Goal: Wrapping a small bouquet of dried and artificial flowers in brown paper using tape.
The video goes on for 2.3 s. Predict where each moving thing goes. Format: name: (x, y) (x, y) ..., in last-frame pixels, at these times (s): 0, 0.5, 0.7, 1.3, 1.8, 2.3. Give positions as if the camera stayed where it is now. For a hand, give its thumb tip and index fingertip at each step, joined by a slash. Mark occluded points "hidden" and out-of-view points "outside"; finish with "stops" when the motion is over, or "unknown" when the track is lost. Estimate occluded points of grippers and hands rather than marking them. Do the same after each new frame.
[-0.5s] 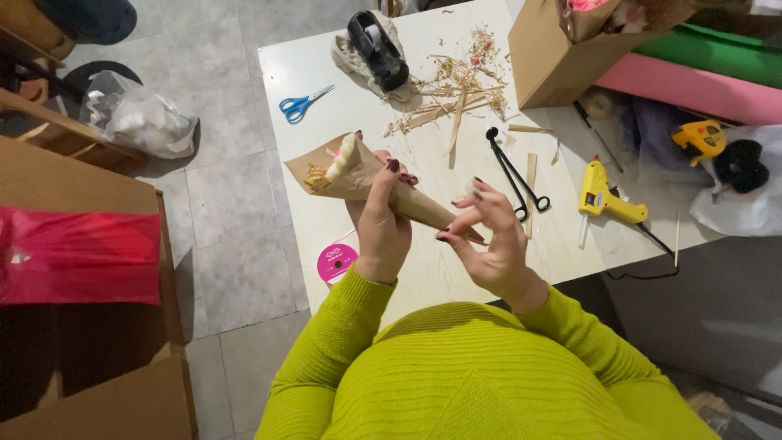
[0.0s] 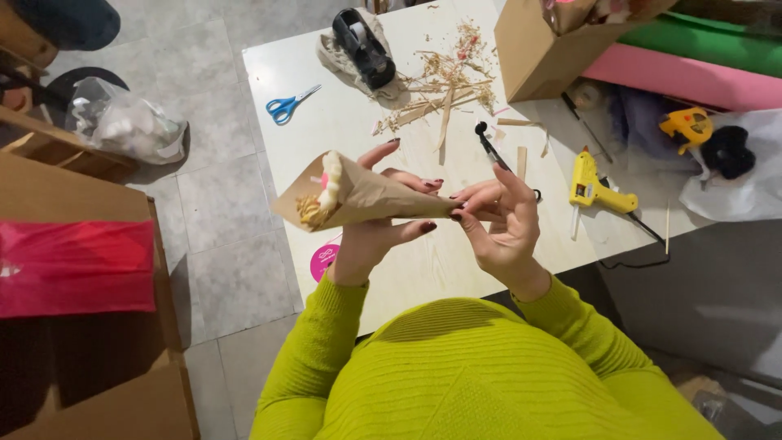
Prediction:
small bouquet wrapped in brown paper: (357, 196) (364, 199) (371, 201) (373, 203) (369, 200) (367, 205)
left hand: (432, 225)/(391, 144) (421, 205)/(393, 157) (423, 200)/(391, 153) (428, 204)/(394, 157) (427, 204)/(391, 152) (432, 216)/(407, 176)
right hand: (461, 214)/(498, 166) (509, 227)/(516, 229) (477, 210)/(481, 212) (448, 200)/(466, 174) (444, 204)/(450, 185) (443, 212)/(439, 190)

